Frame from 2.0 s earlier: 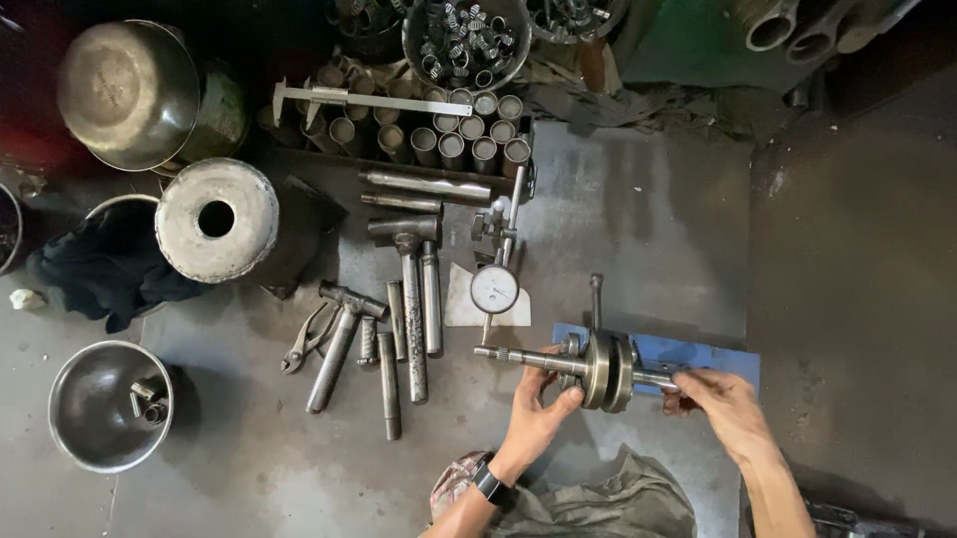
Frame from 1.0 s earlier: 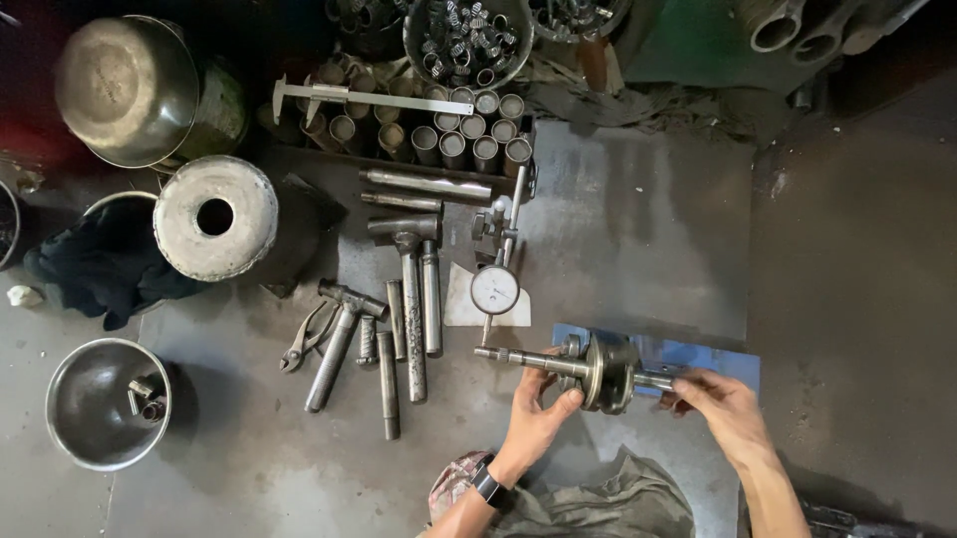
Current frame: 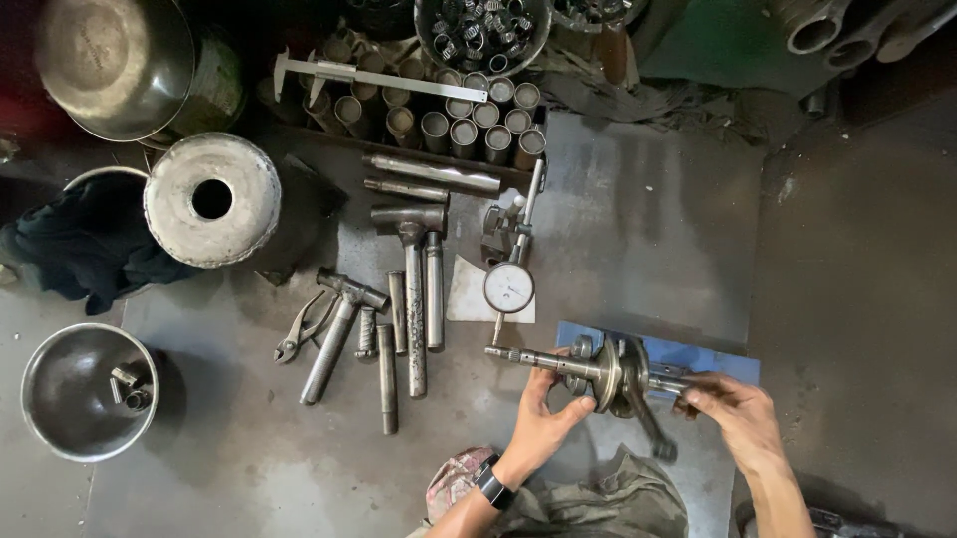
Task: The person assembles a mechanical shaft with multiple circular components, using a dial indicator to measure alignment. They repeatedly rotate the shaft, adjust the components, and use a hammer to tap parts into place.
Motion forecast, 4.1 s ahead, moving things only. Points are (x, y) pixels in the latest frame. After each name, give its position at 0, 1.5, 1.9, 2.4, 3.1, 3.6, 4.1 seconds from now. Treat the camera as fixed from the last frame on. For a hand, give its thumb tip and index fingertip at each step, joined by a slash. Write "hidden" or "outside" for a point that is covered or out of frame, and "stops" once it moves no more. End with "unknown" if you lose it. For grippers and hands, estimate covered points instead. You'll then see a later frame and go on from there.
steel crankshaft with connecting rod: (619, 375) (618, 375) (632, 397) (785, 413) (512, 484) (185, 537) (157, 419)
small steel hammer with smooth handle: (332, 338) (332, 338) (332, 338) (332, 338) (332, 338) (344, 335) (344, 288)
left hand: (591, 402)/(573, 353) (576, 389)/(561, 349) (566, 388)/(574, 371) (775, 392)/(745, 428) (445, 500)/(486, 495) outside/(176, 530) (133, 459)/(154, 464)
right hand: (690, 396)/(685, 384) (685, 403)/(684, 376) (702, 429)/(694, 386) (814, 453)/(821, 395) (556, 475)/(543, 384) (304, 370)/(325, 386) (330, 334)/(349, 319)

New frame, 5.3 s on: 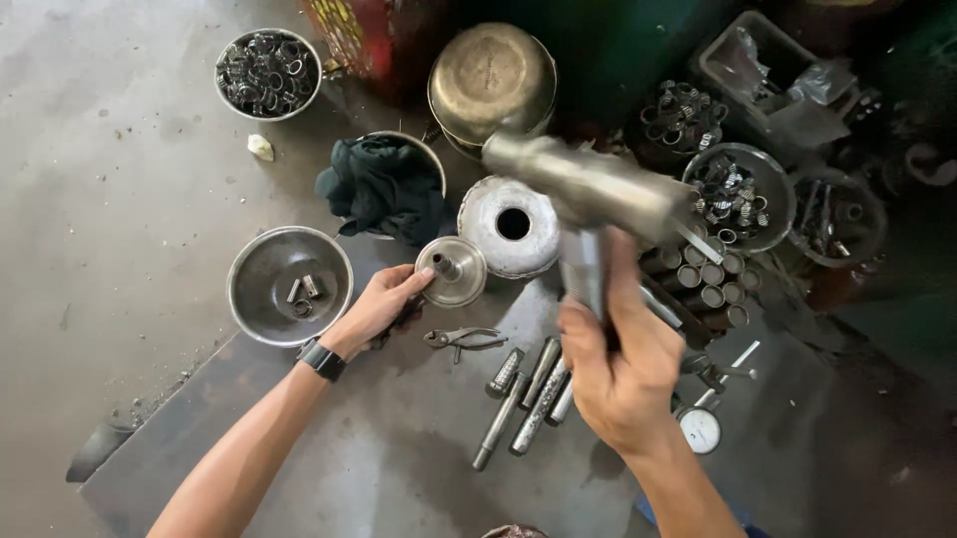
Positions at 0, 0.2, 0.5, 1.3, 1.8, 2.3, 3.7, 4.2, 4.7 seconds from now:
steel crankshaft with connecting rod: (450, 272) (448, 277) (392, 360) outside outside outside outside stops
small steel hammer with smooth handle: (583, 247) (519, 271) (513, 373) (471, 429) stops
left hand: (428, 270)/(435, 288) (422, 283)/(431, 295) (361, 372)/(363, 393) (652, 511)/(669, 505) outside outside/(717, 534) outside/(711, 529) stops
right hand: (566, 306)/(615, 240) (528, 308)/(541, 261) (506, 402)/(525, 363) outside outside outside outside outside outside

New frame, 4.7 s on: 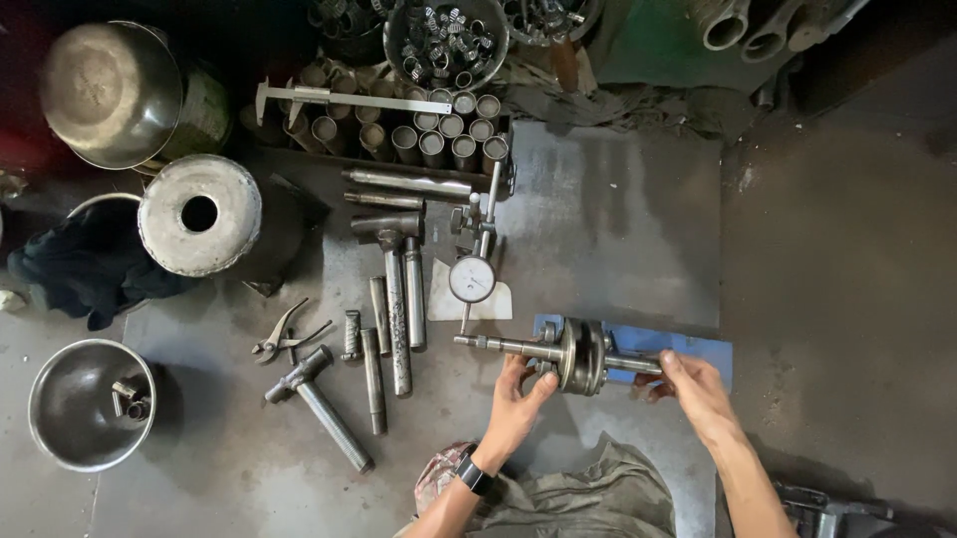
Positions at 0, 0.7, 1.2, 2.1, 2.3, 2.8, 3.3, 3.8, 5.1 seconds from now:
left hand: (555, 377)/(544, 343) (555, 378)/(545, 343) (555, 379)/(547, 344) (475, 317)/(449, 279) (476, 275)/(459, 234) (461, 257)/(459, 253) (457, 261)/(466, 212) (462, 259)/(463, 214) (466, 259)/(462, 214)
right hand: (661, 357)/(643, 362) (662, 352)/(643, 373) (665, 351)/(646, 372) (701, 345)/(660, 343) (698, 343)/(655, 347) (693, 348)/(648, 353) (659, 369)/(649, 385) (669, 366)/(651, 364) (673, 361)/(658, 378)

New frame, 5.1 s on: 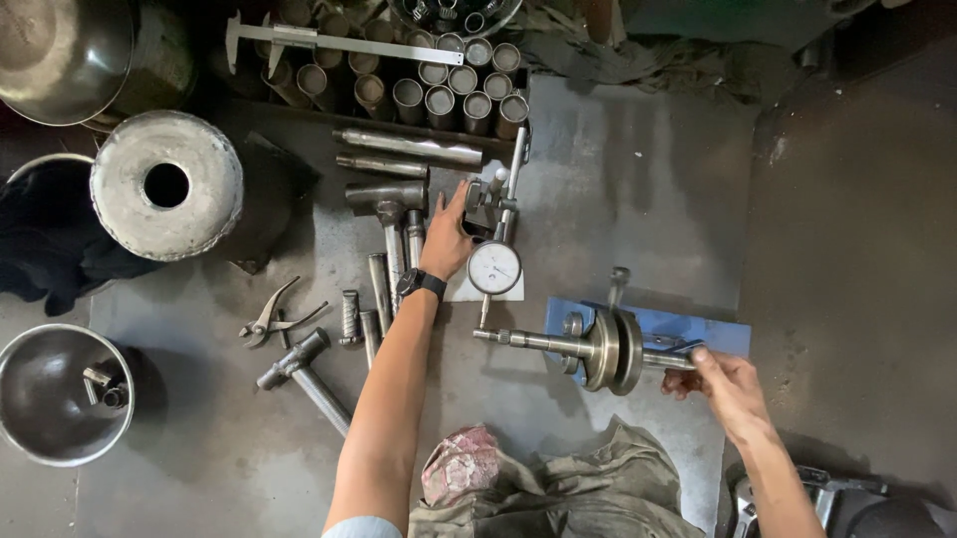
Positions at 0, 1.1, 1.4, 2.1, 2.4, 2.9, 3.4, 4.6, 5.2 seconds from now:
steel crankshaft with connecting rod: (613, 351) (614, 350) (613, 352) (614, 351) (614, 351) (614, 352) (616, 351) (618, 400) outside
left hand: (473, 230)/(470, 179) (588, 388)/(561, 329) (590, 388)/(563, 329) (585, 386)/(562, 332) (584, 386)/(562, 333) (584, 385)/(563, 333) (583, 385)/(561, 335) (526, 389)/(533, 375) (26, 261)/(27, 238)
right hand: (698, 349)/(677, 365) (690, 349)/(673, 368) (681, 365)/(673, 359) (694, 349)/(671, 358) (682, 365)/(673, 356) (694, 350)/(671, 348) (698, 351)/(673, 344) (723, 409)/(724, 382) (158, 178)/(150, 150)

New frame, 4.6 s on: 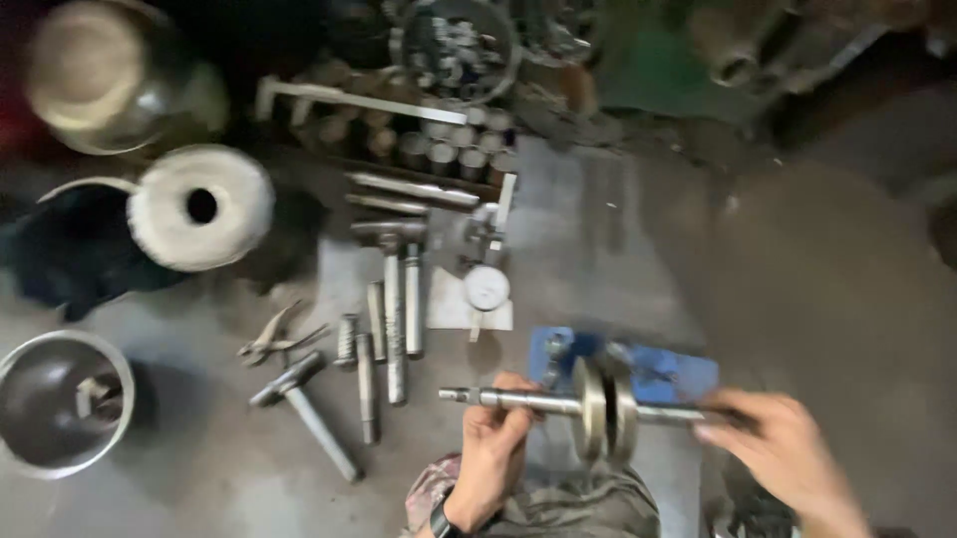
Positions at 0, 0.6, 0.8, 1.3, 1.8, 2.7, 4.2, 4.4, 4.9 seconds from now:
steel crankshaft with connecting rod: (604, 409) (79, 252) (63, 212) (104, 223) (112, 212) (112, 212) (112, 212) (112, 212) (150, 239)
large hammer with dimpled handle: (393, 300) (393, 300) (393, 300) (393, 300) (393, 300) (400, 312) (352, 341) (383, 305) (399, 315)
short knurled steel wedge: (347, 339) (347, 339) (347, 339) (347, 339) (350, 341) (215, 396) (244, 285) (334, 382) (341, 412)
left hand: (523, 404)/(529, 392) (99, 276)/(102, 256) (84, 244)/(90, 228) (108, 251)/(115, 234) (288, 378)/(286, 361) (187, 410)/(166, 383) (227, 301)/(199, 284) (324, 376)/(306, 361) (97, 287)/(123, 272)
right hand: (694, 426)/(694, 404) (231, 210)/(227, 189) (197, 181)/(165, 140) (241, 334)/(209, 322) (328, 378)/(324, 361) (350, 325)/(371, 321) (278, 318)/(296, 305) (342, 330)/(362, 333) (231, 204)/(209, 176)

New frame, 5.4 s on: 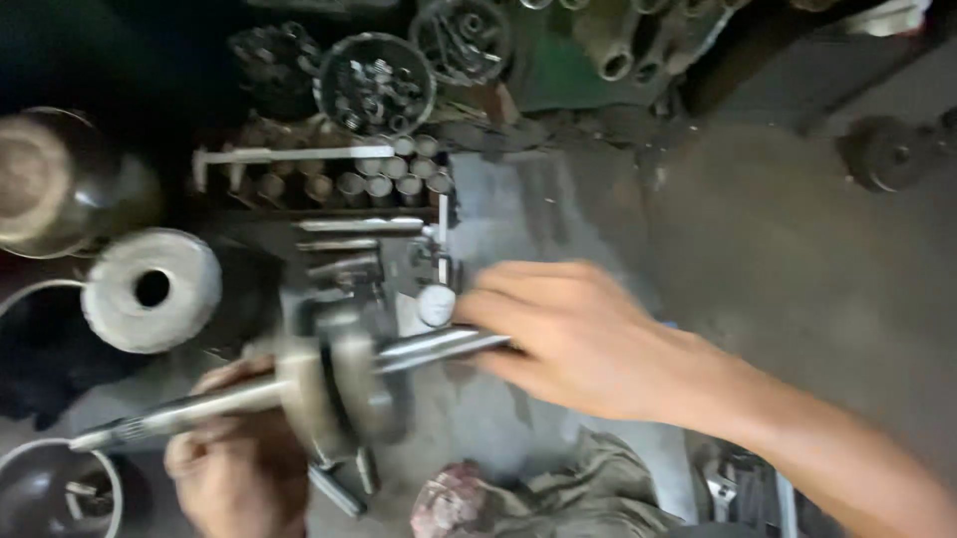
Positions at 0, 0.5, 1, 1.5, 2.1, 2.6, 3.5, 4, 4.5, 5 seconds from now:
steel crankshaft with connecting rod: (338, 381) (598, 360) (577, 358) (572, 362) (573, 367) (571, 366) (572, 366) (572, 367) (569, 363) (612, 343)
left hand: (233, 393)/(254, 370) (514, 370)/(516, 356) (509, 369)/(514, 364) (529, 382)/(519, 356) (551, 392)/(530, 353) (552, 393)/(532, 355) (550, 391)/(530, 355) (552, 392)/(532, 356) (541, 393)/(522, 358) (504, 396)/(493, 369)
right hand: (483, 361)/(473, 320) (644, 375)/(639, 345) (618, 370)/(612, 347) (634, 363)/(625, 363) (632, 373)/(626, 366) (631, 367)/(622, 367) (642, 355)/(621, 343) (637, 358)/(627, 371) (622, 363)/(620, 320) (606, 357)/(603, 341)

